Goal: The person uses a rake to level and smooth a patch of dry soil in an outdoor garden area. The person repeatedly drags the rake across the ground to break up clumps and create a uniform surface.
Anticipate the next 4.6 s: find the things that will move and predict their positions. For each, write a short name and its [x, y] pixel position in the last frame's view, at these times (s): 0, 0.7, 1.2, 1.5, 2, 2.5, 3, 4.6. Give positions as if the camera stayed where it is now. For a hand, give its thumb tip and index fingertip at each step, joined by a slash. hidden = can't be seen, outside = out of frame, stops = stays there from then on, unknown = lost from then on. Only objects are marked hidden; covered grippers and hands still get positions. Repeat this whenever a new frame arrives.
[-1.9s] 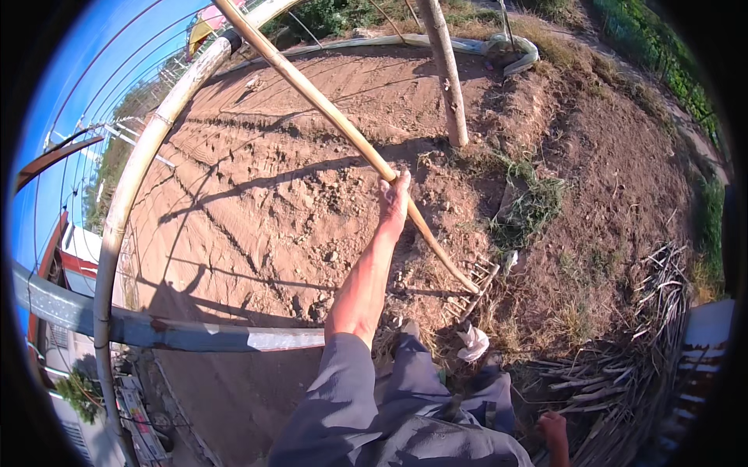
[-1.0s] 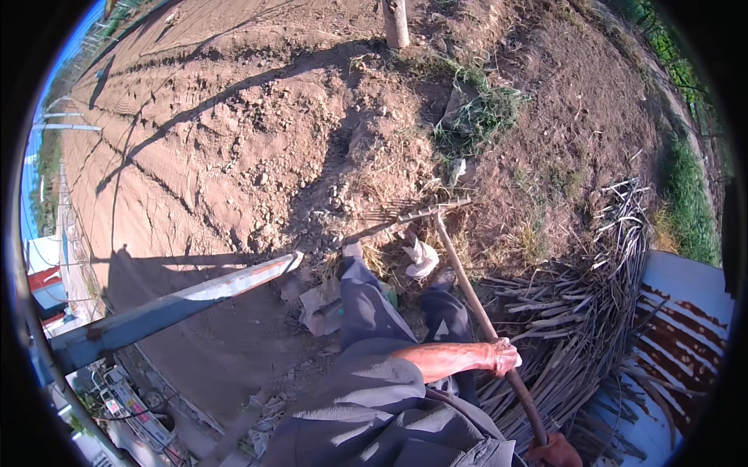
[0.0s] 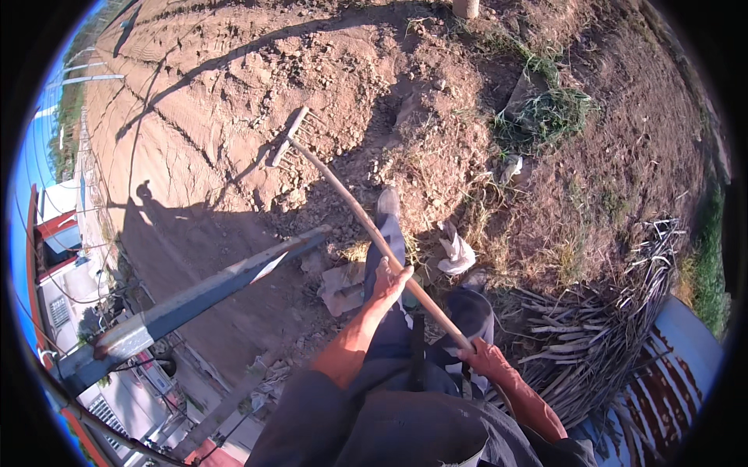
long wooden-handled rake: [366, 222] [348, 212] [400, 235] [384, 207] [275, 116] [344, 138] [454, 204] [462, 79]
left hand: [411, 270]/[385, 256] [399, 268]/[386, 264] [450, 276]/[448, 289] [440, 253]/[439, 264] [308, 129]/[308, 139] [380, 162]/[367, 169] [519, 263]/[514, 268] [514, 111]/[503, 121]
right hand: [458, 359]/[472, 352] [502, 379]/[508, 374] [530, 405]/[534, 401] [524, 378]/[527, 377] [321, 192]/[328, 192] [472, 285]/[475, 283] [575, 385]/[577, 384] [620, 217]/[621, 215]

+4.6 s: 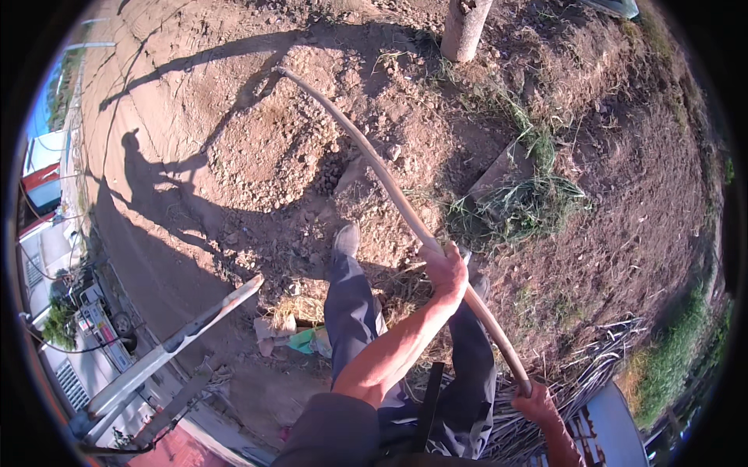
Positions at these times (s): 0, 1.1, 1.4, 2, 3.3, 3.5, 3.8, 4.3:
long wooden-handled rake: [393, 189] [446, 284] [439, 273] [343, 175] [201, 197] [214, 204] [278, 258] [377, 332]
left hand: [447, 245]/[431, 251] [502, 346]/[496, 358] [501, 336]/[496, 346] [391, 214]/[388, 228] [234, 210]/[232, 220] [248, 224]/[237, 232] [318, 289]/[307, 294] [422, 359]/[418, 371]
right hand: [513, 404]/[518, 398] outside [552, 448]/[554, 449] [475, 384]/[480, 381] [269, 325]/[275, 321] [308, 359]/[314, 355] [410, 415]/[414, 410] [496, 455]/[498, 452]

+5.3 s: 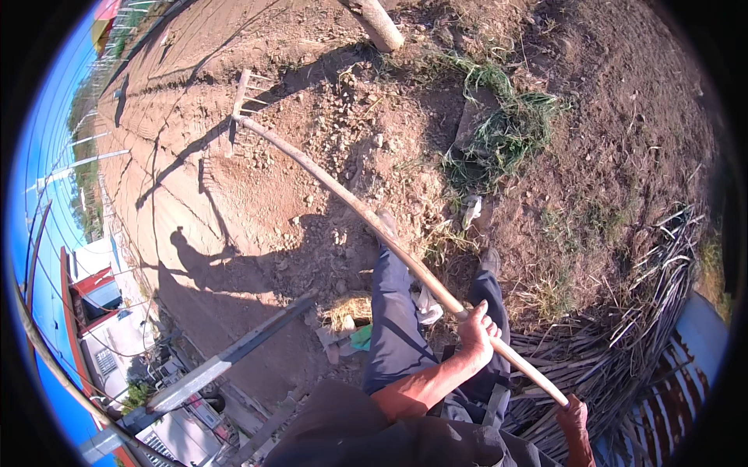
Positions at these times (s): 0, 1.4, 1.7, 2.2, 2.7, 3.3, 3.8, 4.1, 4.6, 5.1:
long wooden-handled rake: [380, 228] [317, 157] [272, 147] [342, 168] [414, 199] [239, 183] [322, 216] [425, 257] [438, 221] [353, 282]
left hand: [483, 301]/[478, 319] [359, 176]/[356, 185] [310, 161]/[309, 170] [378, 174]/[380, 184] [452, 229]/[452, 243] [265, 187]/[271, 194] [361, 227]/[362, 238] [487, 299]/[485, 310] [498, 260]/[498, 273] [392, 287]/[392, 296]
right hand: [565, 407]/[567, 407] [464, 300]/[466, 296] [330, 224]/[343, 220] [485, 357]/[498, 351] [598, 416]/[603, 418] [298, 242]/[308, 236] [501, 371]/[509, 363] [600, 423]/[603, 423] [634, 396]/[635, 397] [564, 374]/[567, 368]

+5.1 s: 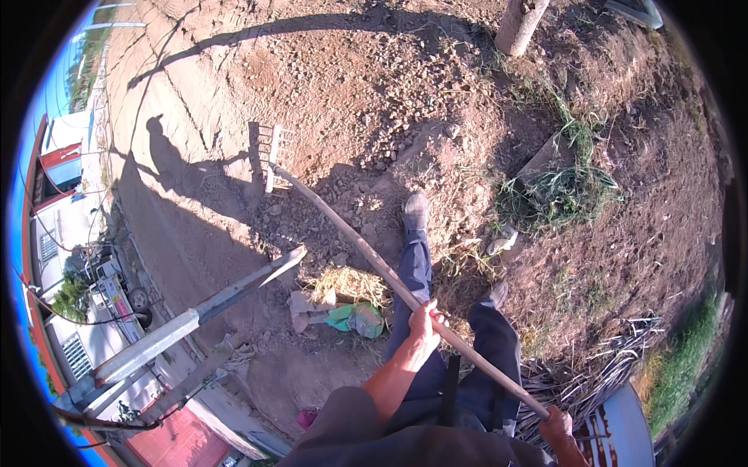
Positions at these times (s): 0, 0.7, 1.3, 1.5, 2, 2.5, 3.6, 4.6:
long wooden-handled rake: [389, 276] [333, 185] [284, 84] [289, 69] [311, 33] [296, 0] outside outside
left hand: [436, 300]/[432, 308] [377, 207]/[371, 220] [316, 98]/[317, 108] [327, 83]/[326, 91] [354, 43]/[353, 46] [343, 9]/[342, 12] outside outside
right hand: [546, 421]/[550, 417] [514, 365]/[518, 358] [423, 183]/[439, 216] [468, 133]/[488, 171] [539, 32]/[556, 42] outside unknown

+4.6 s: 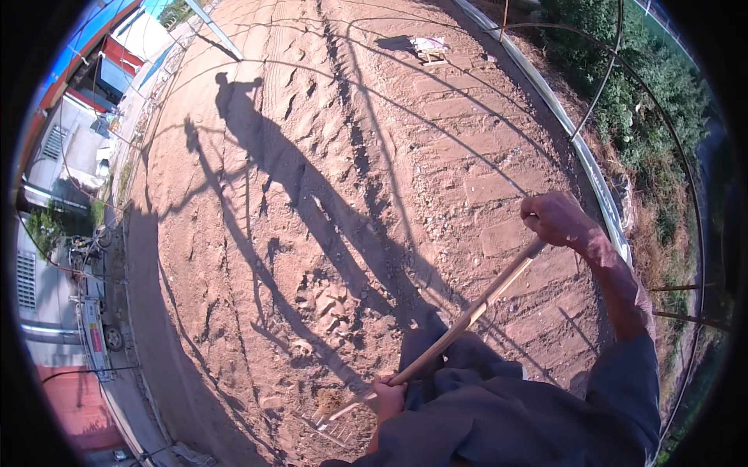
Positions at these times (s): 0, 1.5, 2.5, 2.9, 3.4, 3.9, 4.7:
long wooden-handled rake: [409, 371] [341, 56] outside outside outside outside outside
left hand: [409, 385]/[393, 378] [348, 77]/[348, 76] [330, 24]/[327, 27] [334, 15]/[331, 16] [316, 8]/[316, 7] outside outside
right hand: [535, 227]/[536, 224] outside outside outside outside outside outside

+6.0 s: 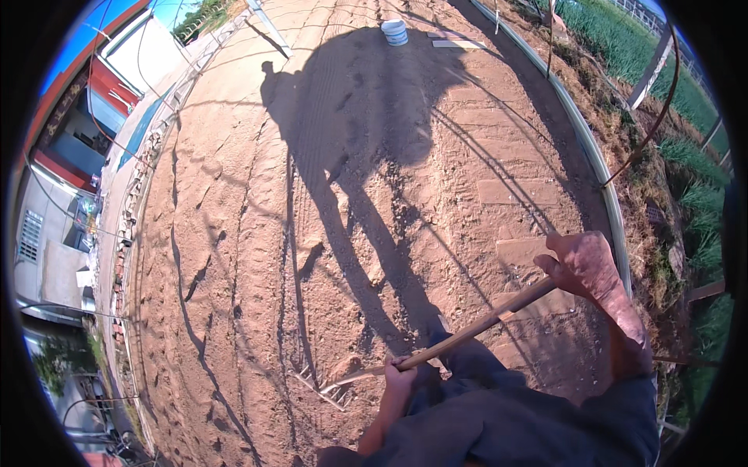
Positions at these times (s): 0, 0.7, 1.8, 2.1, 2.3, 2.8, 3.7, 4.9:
long wooden-handled rake: [411, 362] [393, 202] [362, 77] [356, 58] [357, 51] [380, 39] [385, 26] [379, 20]
left hand: [383, 357]/[389, 366] [389, 231]/[392, 235] [357, 88]/[359, 87] [366, 65]/[366, 64] [371, 56]/[370, 56] [395, 44]/[392, 44] [395, 31]/[392, 31] [392, 20]/[392, 20]
right hand: [544, 261]/[559, 250] [495, 122]/[506, 124] [475, 88]/[481, 95] [476, 82]/[482, 91] [476, 77]/[481, 85] [488, 54]/[490, 59] [462, 25]/[462, 27] [413, 20]/[415, 21]

